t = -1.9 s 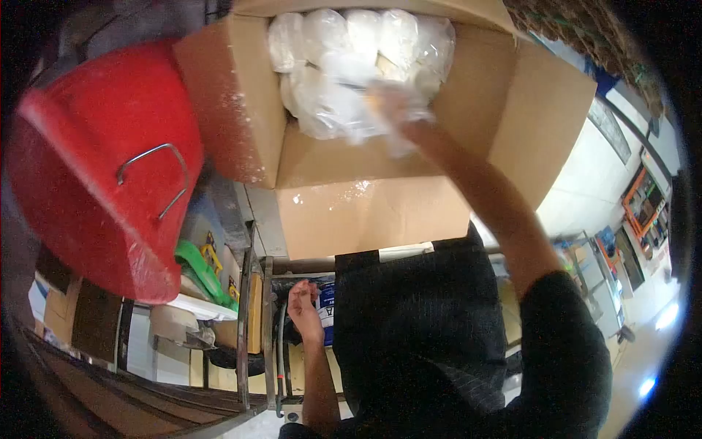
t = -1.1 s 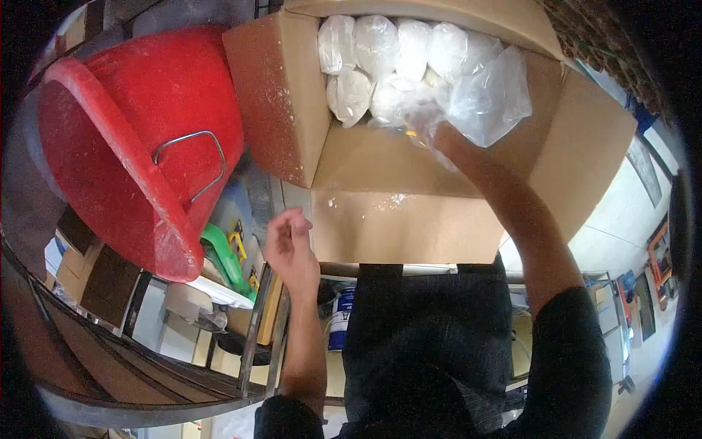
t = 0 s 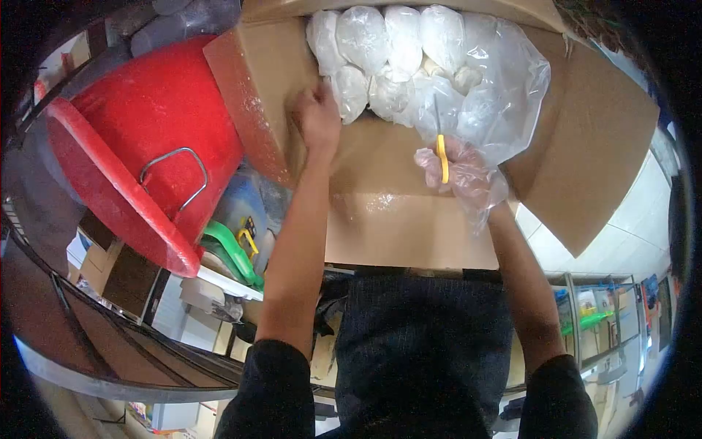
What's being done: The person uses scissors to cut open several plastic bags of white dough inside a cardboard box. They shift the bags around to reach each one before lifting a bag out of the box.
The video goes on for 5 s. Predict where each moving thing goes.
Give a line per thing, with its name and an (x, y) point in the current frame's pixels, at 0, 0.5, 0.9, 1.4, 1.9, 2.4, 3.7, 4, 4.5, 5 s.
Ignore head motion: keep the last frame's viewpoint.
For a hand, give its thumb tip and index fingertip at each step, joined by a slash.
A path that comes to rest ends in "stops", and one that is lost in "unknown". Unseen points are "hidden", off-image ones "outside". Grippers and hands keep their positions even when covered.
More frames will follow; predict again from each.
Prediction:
yellow-handled scissors: (441, 143) (400, 122) (405, 128) (415, 124) (429, 129) (362, 103) (360, 113) (361, 95) (355, 97) (341, 96)
bag of white dough: (325, 41) (327, 41) (337, 37) (330, 38) (329, 38) (335, 42) (334, 60) (334, 71) (324, 79) (317, 76)
left hand: (325, 84)/(322, 92) (333, 73)/(321, 74) (345, 67)/(338, 73) (334, 63)/(323, 73) (325, 64)/(316, 77) (325, 72)/(322, 85) (326, 88)/(312, 98) (329, 101)/(317, 109) (320, 109)/(305, 112) (315, 109)/(302, 113)
right hand: (429, 156)/(430, 152) (394, 125)/(397, 148) (396, 125)/(398, 147) (412, 128)/(407, 148) (421, 126)/(413, 148) (361, 95)/(360, 125) (361, 101)/(357, 135) (358, 88)/(352, 108) (362, 76)/(351, 117) (345, 78)/(341, 108)

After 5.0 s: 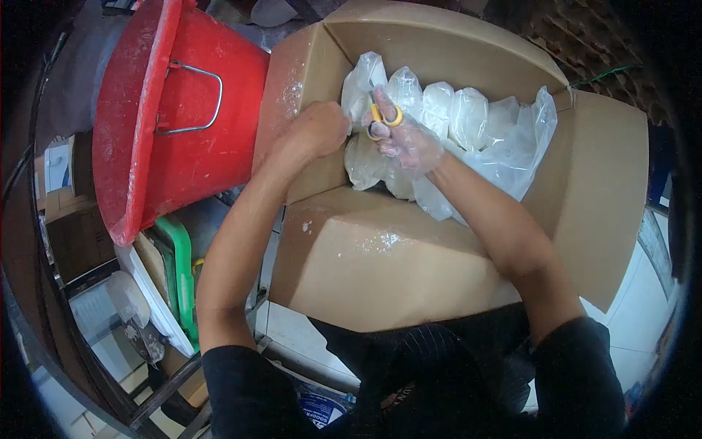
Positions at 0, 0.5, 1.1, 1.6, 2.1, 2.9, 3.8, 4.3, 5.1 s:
yellow-handled scissors: (378, 109) (395, 131) (379, 93) (434, 87) (451, 139) (416, 142) (416, 116) (411, 108) (494, 155)
left hand: (346, 124)/(330, 129) (340, 129)/(335, 131) (347, 128)/(343, 131) (361, 126)/(345, 124) (398, 131)/(382, 135) (392, 122)/(386, 133) (393, 97)/(386, 109) (387, 94)/(380, 107) (370, 169)/(354, 171)
right hand: (389, 88)/(372, 125) (387, 119)/(388, 141) (381, 97)/(382, 92) (431, 92)/(436, 84) (437, 157)/(443, 170) (421, 126)/(412, 155) (419, 102)/(406, 134) (405, 87)/(403, 112) (476, 163)/(484, 170)

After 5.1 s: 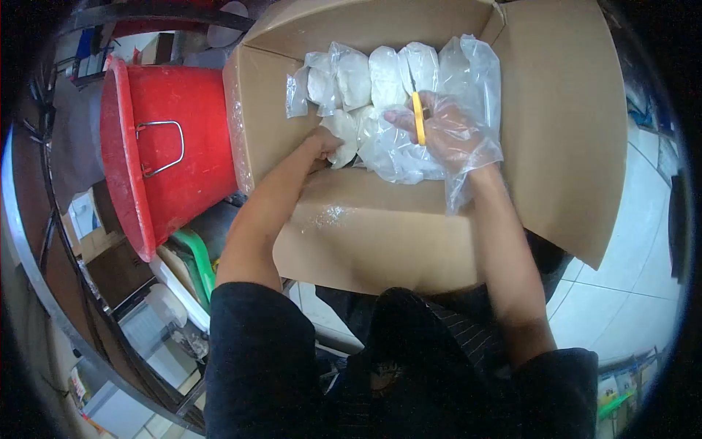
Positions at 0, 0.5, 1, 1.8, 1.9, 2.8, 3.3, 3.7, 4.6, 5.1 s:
yellow-handled scissors: (417, 105) (405, 111) (402, 125) (315, 152) (313, 151) (324, 141) (335, 145) (344, 154) (331, 150) (330, 142)
bag of white dough: (341, 138) (331, 133) (337, 140) (313, 140) (312, 140) (318, 128) (321, 125) (330, 135) (322, 136) (318, 137)
left hand: (342, 146)/(328, 152) (328, 130)/(323, 135) (330, 167)/(318, 171) (311, 117)/(310, 135) (311, 117)/(310, 134) (313, 120)/(305, 134) (311, 121)/(304, 137) (317, 145)/(309, 154) stops
right hand: (392, 121)/(415, 123) (387, 130)/(413, 127) (386, 143)/(416, 134) (314, 124)/(317, 171) (311, 125)/(315, 170) (326, 119)/(328, 162) (332, 127)/(338, 163) (334, 135)/(348, 174) (325, 126)/(334, 162) (324, 123)/(324, 156)

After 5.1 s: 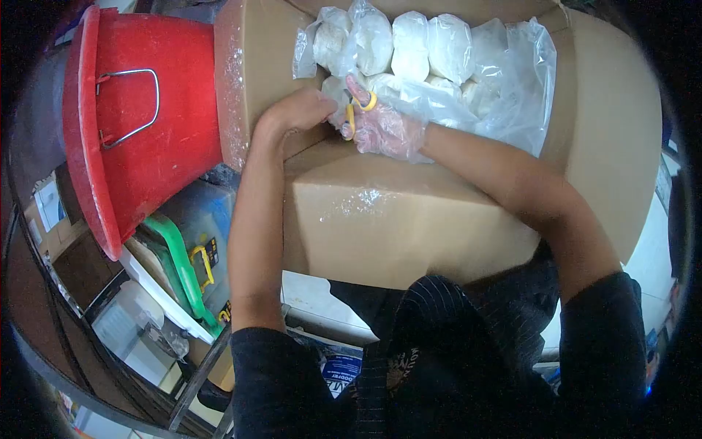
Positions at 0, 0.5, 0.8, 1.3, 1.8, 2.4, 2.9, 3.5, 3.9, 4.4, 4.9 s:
yellow-handled scissors: (355, 109) (348, 102) (350, 105) (354, 113) (353, 109) (354, 112) (352, 105) (363, 92) (466, 42) (422, 140) hidden
left hand: (333, 106)/(320, 117) (334, 109)/(323, 119) (338, 105)/(320, 111) (342, 100)/(331, 108) (338, 93)/(328, 104) (337, 89)/(324, 100) (338, 91)/(326, 100) (333, 101)/(320, 109) (327, 61)/(323, 66) (291, 60)/(285, 54) (391, 117)/(383, 120)
right hand: (352, 83)/(345, 125) (348, 79)/(351, 114) (354, 83)/(350, 117) (356, 91)/(351, 128) (353, 104)/(350, 127) (355, 112)/(348, 123) (352, 96)/(346, 116) (350, 100)/(357, 112) (469, 71)/(476, 60) (425, 135)/(417, 118) (482, 122)/(482, 117)

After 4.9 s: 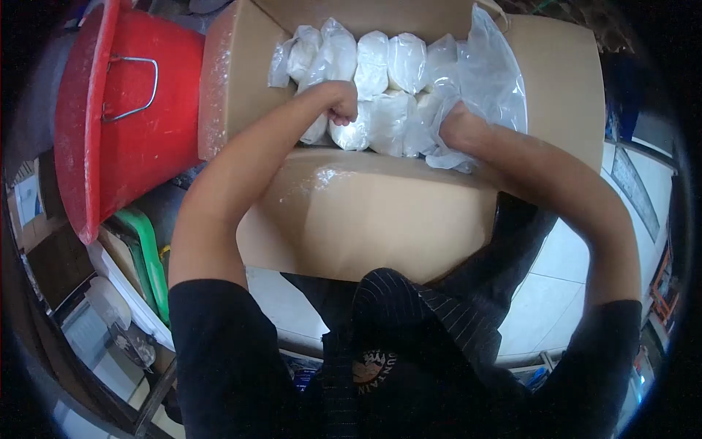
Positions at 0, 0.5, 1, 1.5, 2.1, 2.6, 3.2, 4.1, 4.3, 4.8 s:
yellow-handled scissors: hidden hidden hidden hidden hidden hidden hidden (440, 93) (440, 95) (370, 75)
bag of white dough: (314, 130) (314, 130) (314, 130) (333, 105) (358, 105) stops
bag of white dough: (351, 126) (360, 122) (357, 119) (351, 115) (351, 115) (354, 112) (349, 113) (343, 109) (348, 109) (347, 117)
left hand: (351, 121)/(344, 124) (375, 122)/(362, 126) (372, 125)/(351, 123) (331, 106)/(313, 113) (344, 102)/(338, 107) (372, 141)/(346, 151) (338, 112)/(324, 121) (326, 109)/(309, 118) (322, 103)/(307, 119) (330, 107)/(311, 109)
right hand: (433, 124)/(434, 120) (439, 138)/(435, 129) (437, 144)/(436, 138) (434, 139)/(429, 133) (433, 127)/(429, 117) (430, 132)/(426, 121) (437, 120)/(435, 116) (446, 113)/(446, 86) (428, 120)/(434, 104) (354, 95)/(355, 96)

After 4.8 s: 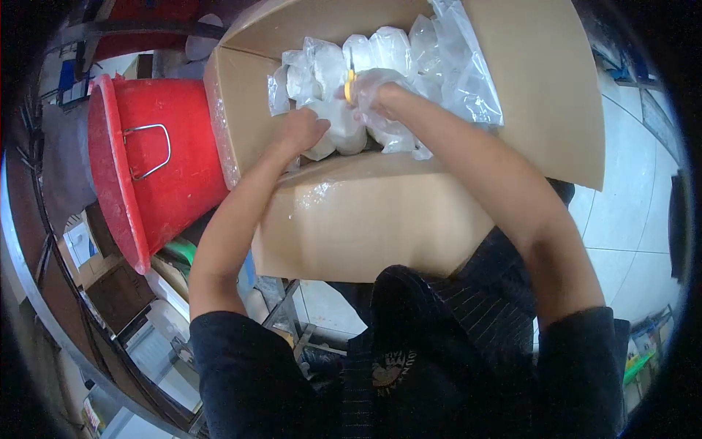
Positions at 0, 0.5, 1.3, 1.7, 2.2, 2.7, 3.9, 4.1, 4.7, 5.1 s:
yellow-handled scissors: (350, 82) (378, 72) (365, 115) (353, 124) (348, 126) (375, 139) (345, 143) (343, 142) (353, 129) (350, 123)
bag of white dough: (346, 125) (354, 121) (329, 81) (339, 82) (341, 92) (344, 126) (328, 138) (327, 138) (329, 136) (337, 135)
left hand: (325, 121)/(310, 127) (344, 135)/(329, 150) (313, 92)/(313, 108) (322, 97)/(317, 116) (318, 110)/(316, 127) (325, 127)/(318, 140) (324, 125)/(317, 138) (322, 127)/(315, 139) (320, 125)/(311, 141) (349, 115)/(330, 121)
right hand: (339, 105)/(344, 105) (356, 82)/(357, 89) (359, 83)/(361, 139) (361, 81)/(352, 148) (342, 92)/(340, 134) (350, 129)/(377, 151) (332, 124)/(350, 156) (330, 122)/(348, 154) (336, 109)/(352, 137) (337, 101)/(353, 133)

